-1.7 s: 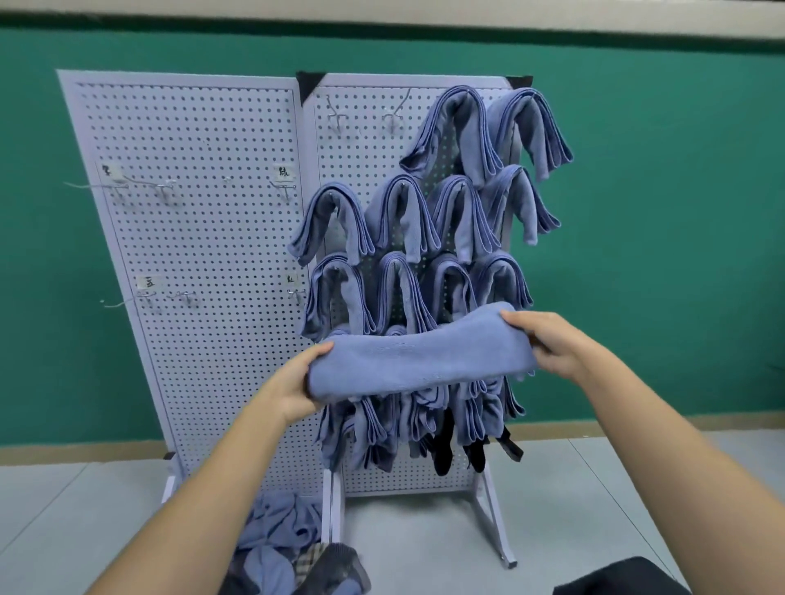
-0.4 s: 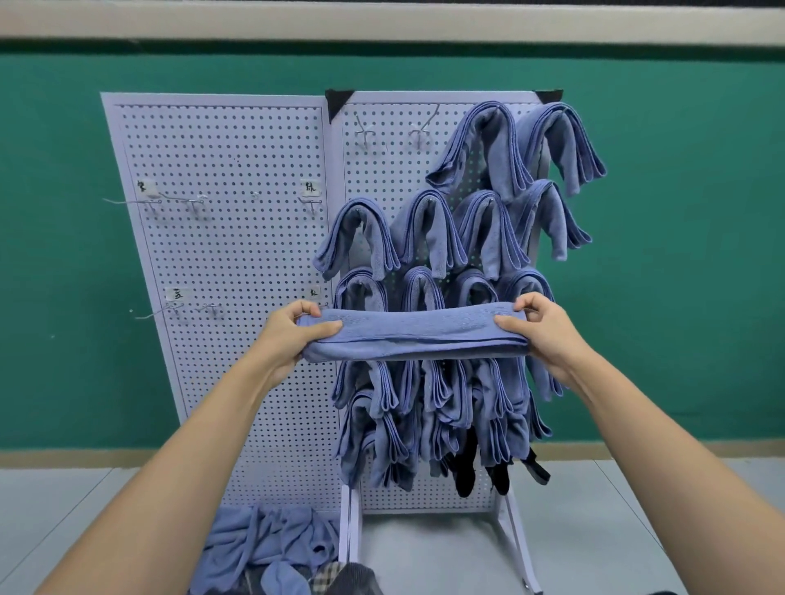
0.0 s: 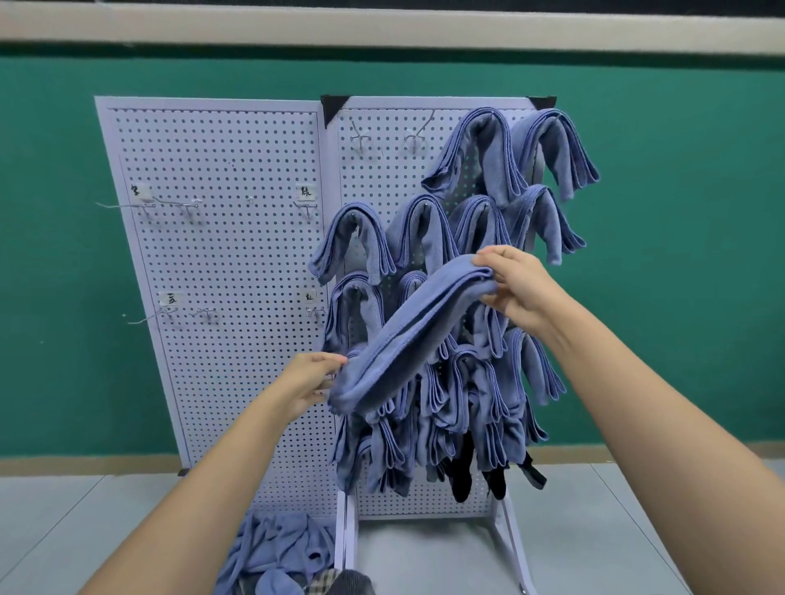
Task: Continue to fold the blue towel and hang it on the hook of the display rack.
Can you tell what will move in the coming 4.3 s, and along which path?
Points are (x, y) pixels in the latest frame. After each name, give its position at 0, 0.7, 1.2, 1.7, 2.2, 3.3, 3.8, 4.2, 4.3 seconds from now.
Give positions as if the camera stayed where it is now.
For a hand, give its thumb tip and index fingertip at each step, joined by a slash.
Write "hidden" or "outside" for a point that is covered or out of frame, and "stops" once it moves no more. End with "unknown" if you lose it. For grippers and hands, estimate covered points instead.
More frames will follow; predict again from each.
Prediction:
blue towel: (408, 334) (436, 286) (421, 294) (436, 212) (445, 76) (421, 130) (424, 140) (419, 145) (419, 145)
left hand: (341, 366)/(351, 365) (392, 328)/(386, 297) (394, 280)/(400, 267) (409, 207)/(414, 191) (419, 75)/(430, 57) (391, 157)/(390, 112) (407, 165)/(395, 142) (378, 262)/(384, 261) (364, 298)/(370, 296)
right hand: (471, 260)/(479, 258) (491, 248)/(491, 249) (424, 289)/(434, 272) (453, 206)/(456, 193) (467, 73)/(472, 60) (449, 140)/(455, 132) (442, 165)/(456, 150) (415, 258)/(416, 254) (405, 294)/(407, 289)

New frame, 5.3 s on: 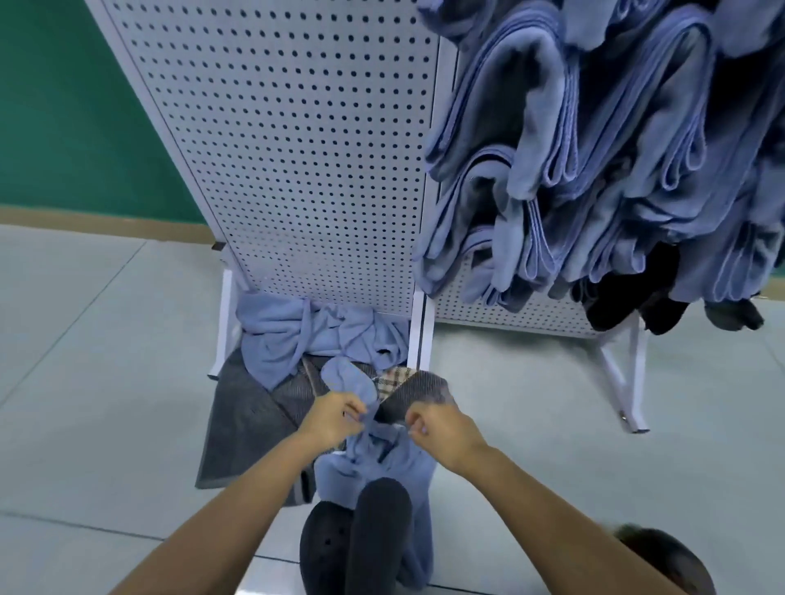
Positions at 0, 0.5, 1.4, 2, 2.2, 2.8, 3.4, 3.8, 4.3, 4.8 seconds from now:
blue towel: (374, 460) (378, 470) (515, 369) (778, 346) (769, 311) outside (769, 426) (778, 369) (741, 405) (695, 422)
left hand: (354, 430)/(364, 422) (363, 444)/(372, 449) (569, 327)/(556, 316) outside outside outside (773, 173)/(780, 195) (591, 185)/(588, 221) (529, 182)/(562, 172) (485, 222)/(495, 217)
right hand: (416, 426)/(410, 421) (402, 469)/(396, 456) (624, 171)/(625, 189) outside/(768, 283) outside/(675, 312) outside/(758, 193) outside outside outside outside

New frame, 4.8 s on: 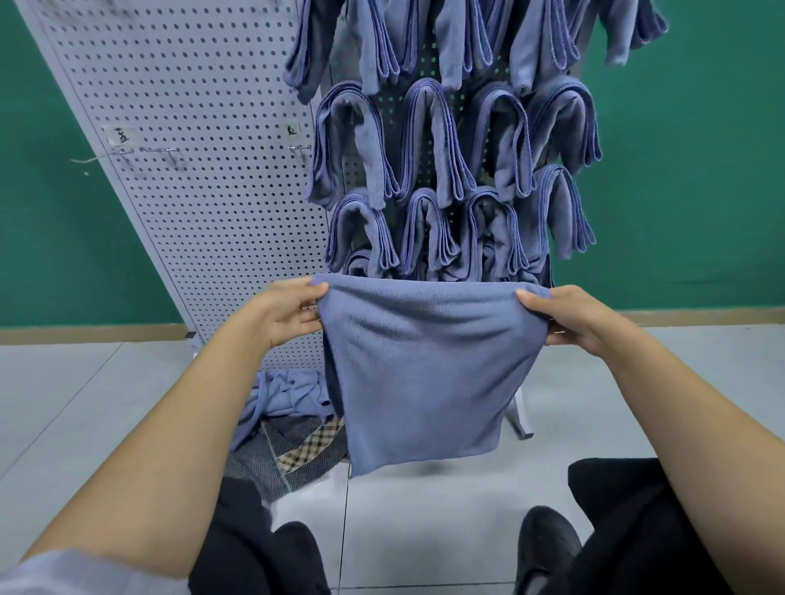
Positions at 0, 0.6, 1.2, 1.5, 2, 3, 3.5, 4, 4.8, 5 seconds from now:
blue towel: (427, 366) (420, 367) (420, 362) (420, 342) (437, 361) (450, 333) (433, 339) (503, 208) (417, 262) (402, 239)
left hand: (331, 290)/(333, 287) (320, 278)/(316, 287) (324, 309)/(331, 311) (318, 266)/(319, 283) (421, 266)/(426, 266) (399, 245)/(413, 249) (411, 245)/(424, 245) (432, 292)/(432, 331) (294, 235)/(309, 233) (275, 217)/(290, 211)
right hand: (513, 293)/(518, 307) (522, 291)/(533, 291) (527, 319)/(518, 306) (530, 272)/(538, 286) (447, 273)/(452, 271) (470, 257)/(479, 248) (439, 258)/(462, 270) (500, 71)/(540, 95) (527, 233)/(525, 255) (520, 220)/(507, 226)

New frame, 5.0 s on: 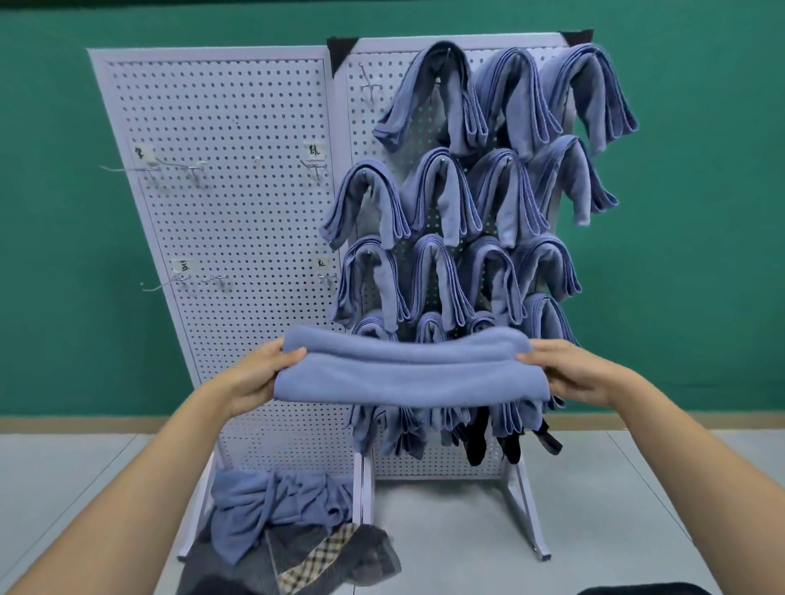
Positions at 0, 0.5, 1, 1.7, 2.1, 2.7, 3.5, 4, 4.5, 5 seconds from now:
blue towel: (412, 369) (404, 342) (425, 322) (461, 275) (422, 286) (388, 156) (366, 63) (360, 95) (358, 104) (361, 142)
left hand: (307, 350)/(319, 343) (278, 326)/(294, 323) (328, 376)/(339, 361) (391, 305)/(400, 284) (398, 254)/(397, 238) (348, 161)/(360, 139) (337, 65)/(346, 49) (342, 125)/(339, 103) (327, 136)/(322, 131) (243, 333)/(248, 336)
right hand: (511, 357)/(501, 357) (533, 325)/(511, 326) (500, 237)/(496, 231) (529, 251)/(519, 253) (413, 279)/(430, 249) (419, 153)/(411, 127) (389, 70)/(382, 57) (383, 139)/(391, 131) (382, 146)/(393, 118) (314, 331)/(314, 329)

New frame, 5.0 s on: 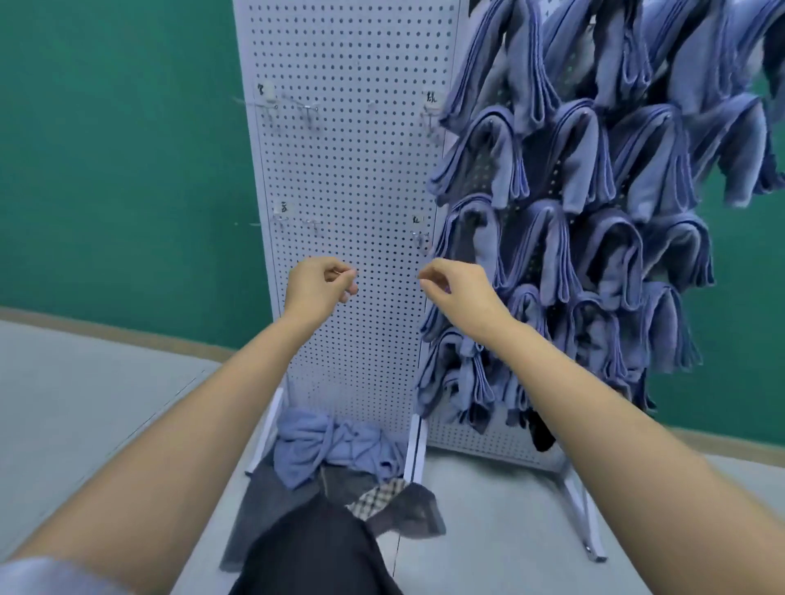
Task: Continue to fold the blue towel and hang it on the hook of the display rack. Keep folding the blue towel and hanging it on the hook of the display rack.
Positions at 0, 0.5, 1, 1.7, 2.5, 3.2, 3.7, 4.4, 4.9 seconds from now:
blue towel: (362, 447) (362, 447) (362, 447) (351, 442) (402, 337) (498, 436) (505, 429) (514, 441) (506, 451)
left hand: (351, 271)/(355, 275) (317, 428)/(318, 439) (352, 460)/(349, 460) (336, 423)/(347, 423) (434, 320)/(416, 310) (490, 343)/(497, 350) (450, 353)/(458, 366) (433, 360)/(441, 366) (418, 358)/(418, 362)
right hand: (424, 279)/(421, 277) (390, 429)/(387, 437) (382, 453)/(378, 458) (362, 432)/(358, 432) (438, 250)/(441, 259) (540, 399)/(538, 409) (619, 362)/(596, 373) (625, 383)/(628, 390) (617, 398)/(635, 405)

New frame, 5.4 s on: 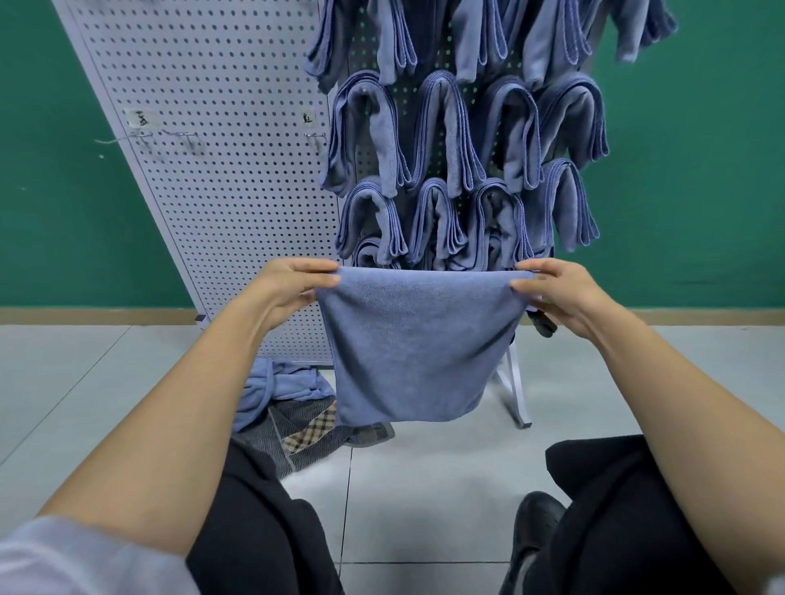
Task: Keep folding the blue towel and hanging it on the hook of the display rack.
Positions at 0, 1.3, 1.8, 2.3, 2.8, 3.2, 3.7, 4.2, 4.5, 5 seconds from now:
blue towel: (420, 340) (427, 346) (413, 337) (423, 341) (440, 323) (451, 339) (503, 264) (465, 268) (431, 297) (411, 258)
left hand: (339, 283)/(339, 269) (425, 265)/(426, 263) (411, 261)/(423, 268) (372, 259)/(387, 258) (411, 271)/(411, 261) (462, 254)/(471, 242) (442, 279)/(421, 271) (370, 265)/(383, 273) (345, 278)/(357, 281) (313, 249)/(325, 239)
right hand: (511, 285)/(513, 270) (432, 267)/(440, 268) (457, 282)/(445, 257) (456, 273)/(452, 261) (473, 274)/(471, 260) (473, 286)/(489, 280) (471, 174)/(496, 189) (558, 200)/(546, 215) (519, 273)/(503, 279) (516, 256)/(504, 258)

